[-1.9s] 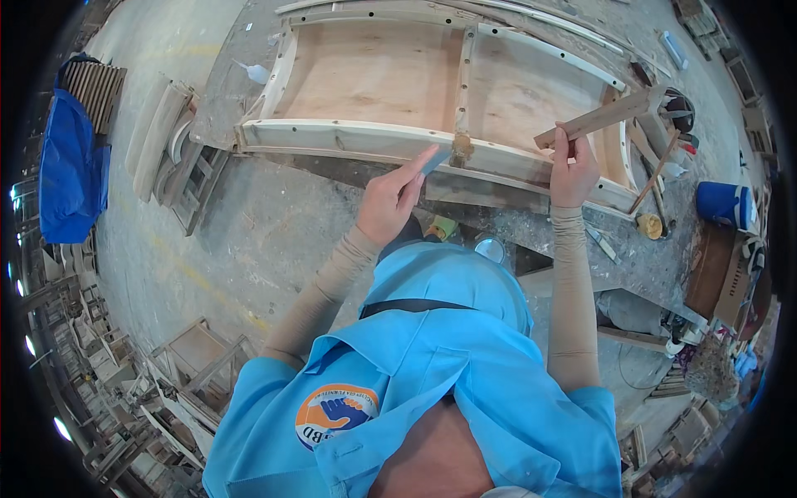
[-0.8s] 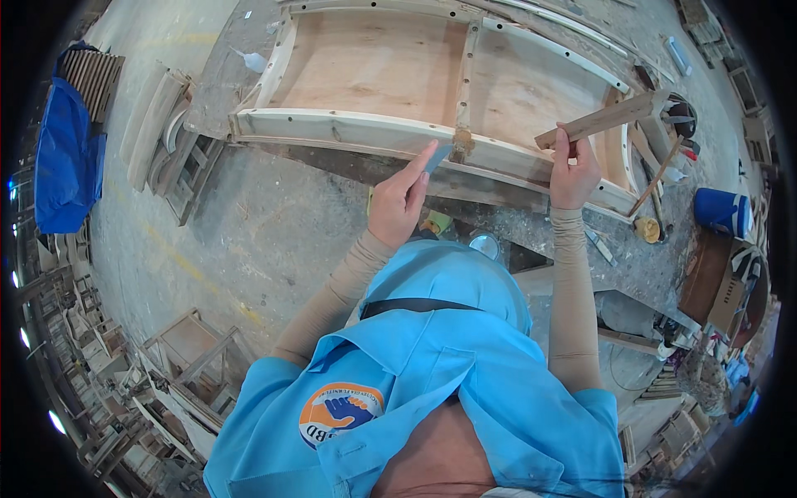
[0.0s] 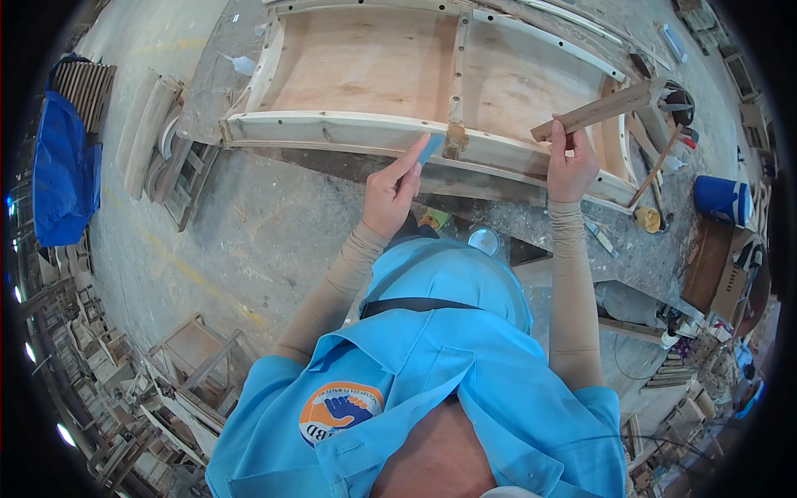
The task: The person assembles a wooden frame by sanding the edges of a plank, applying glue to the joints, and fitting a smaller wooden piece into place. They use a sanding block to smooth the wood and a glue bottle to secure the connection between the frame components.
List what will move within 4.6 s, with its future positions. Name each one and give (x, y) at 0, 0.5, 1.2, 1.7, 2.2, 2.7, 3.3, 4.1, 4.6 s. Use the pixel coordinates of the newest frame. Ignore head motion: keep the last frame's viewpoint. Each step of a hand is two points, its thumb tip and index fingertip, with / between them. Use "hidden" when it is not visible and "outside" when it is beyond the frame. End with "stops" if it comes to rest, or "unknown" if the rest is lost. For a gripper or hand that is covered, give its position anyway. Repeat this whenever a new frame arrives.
metal scraper blade with taped handle: (423, 156) (425, 157) (445, 173) (424, 155) (418, 156) (427, 152) stops
left hand: (416, 169)/(425, 136) (418, 170)/(427, 138) (440, 185)/(453, 152) (419, 166)/(432, 135) (411, 171)/(425, 142) (415, 166)/(434, 135) (414, 163)/(434, 135) (411, 170)/(426, 139) (416, 167)/(436, 138)

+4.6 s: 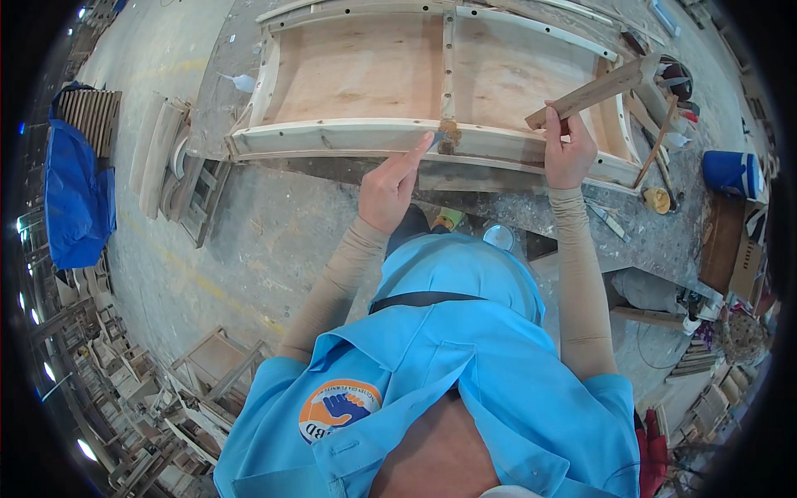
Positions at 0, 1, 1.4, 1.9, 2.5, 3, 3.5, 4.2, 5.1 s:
metal scraper blade with taped handle: (425, 149) (428, 160) (423, 157) (427, 157) hidden hidden hidden (374, 75) (374, 75)
short flat wooden stick: (585, 95) (585, 96) (585, 99) (588, 100) (587, 95) (585, 95) (572, 89) (501, 54) (439, 62)
left hand: (415, 165)/(430, 135) (420, 171)/(429, 139) (415, 172)/(422, 137) (414, 172)/(438, 142) (390, 163)/(434, 137) (390, 167)/(426, 139) (334, 69)/(350, 53) (494, 90)/(507, 102) (441, 71)/(454, 80)
right hand: (549, 110)/(549, 102) (549, 110)/(549, 103) (549, 113)/(549, 106) (550, 110)/(550, 103) (550, 109)/(549, 103) (549, 110)/(549, 103) (541, 111)/(543, 111) (507, 133)/(504, 129) (631, 57)/(631, 56)

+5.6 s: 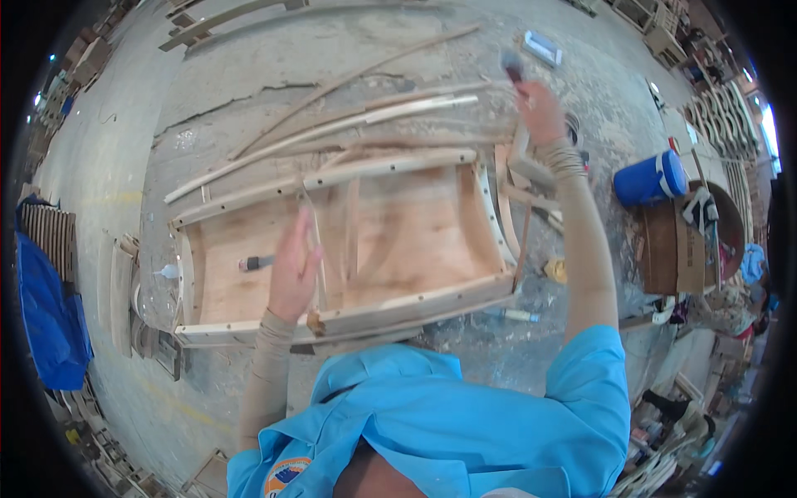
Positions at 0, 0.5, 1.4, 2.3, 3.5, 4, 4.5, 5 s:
dark maroon sandpaper: (513, 68) (362, 364) (270, 380) (310, 329) (325, 328) (321, 334) (320, 322) (322, 331)
left hand: (318, 245)/(304, 210) (348, 371)/(354, 337) (287, 384)/(299, 353) (315, 330)/(317, 313) (336, 330)/(330, 311) (329, 333)/(321, 316) (327, 325)/(321, 305) (328, 333)/(325, 314)
right hand: (516, 98)/(517, 87) (403, 349)/(397, 343) (296, 379)/(294, 366) (420, 269)/(410, 260) (420, 272)/(409, 266) stops

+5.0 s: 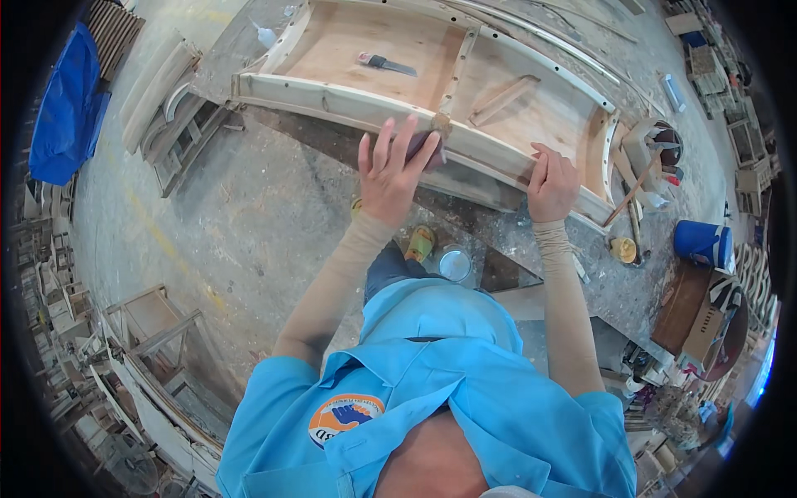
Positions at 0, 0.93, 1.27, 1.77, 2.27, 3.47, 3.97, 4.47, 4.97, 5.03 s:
dark maroon sandpaper: (426, 149) (425, 147) (429, 144) (436, 139) (439, 144) (422, 142) (424, 141) (425, 135) (423, 139) (428, 129)
left hand: (418, 163)/(436, 137) (415, 157)/(440, 129) (420, 158)/(445, 131) (424, 161)/(447, 134) (428, 157)/(451, 127) (413, 159)/(436, 131) (417, 157)/(438, 126) (414, 154)/(435, 122) stops

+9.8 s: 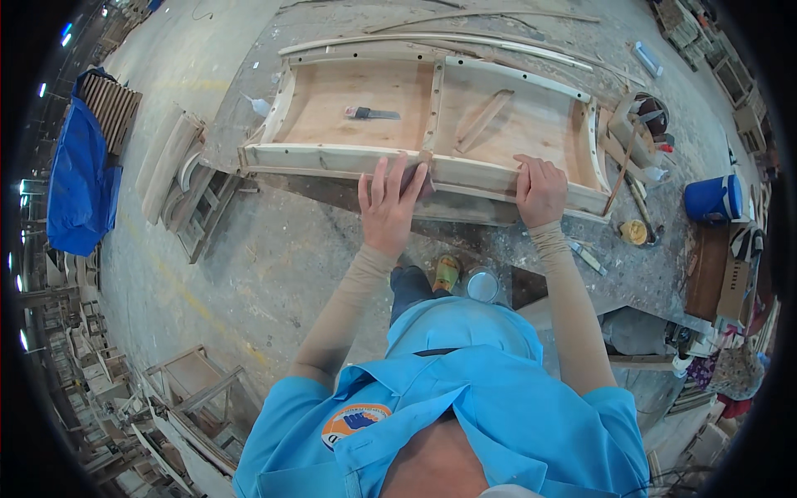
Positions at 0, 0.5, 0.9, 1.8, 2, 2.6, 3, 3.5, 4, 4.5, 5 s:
dark maroon sandpaper: (416, 182) (421, 174) (421, 169) (419, 176) (425, 163) (411, 188) (418, 176) (429, 175) (423, 166) (426, 175) (421, 186)
left hand: (406, 195)/(422, 165) (416, 192)/(429, 161) (416, 189)/(429, 156) (418, 191)/(430, 160) (420, 181)/(430, 149) (410, 203)/(408, 169) (415, 196)/(425, 164) (435, 189)/(436, 169) (434, 185)/(438, 160) (428, 189)/(431, 162) (421, 197)/(429, 170)
right hand: (523, 167)/(519, 158) (524, 166)/(520, 158) (523, 166)/(520, 157) (523, 161)/(518, 152) (523, 159)/(518, 150) (522, 153)/(516, 149) (521, 165)/(515, 163) (535, 166)/(527, 158) (534, 150)/(528, 143) (523, 164)/(516, 161) (522, 172)/(516, 167)

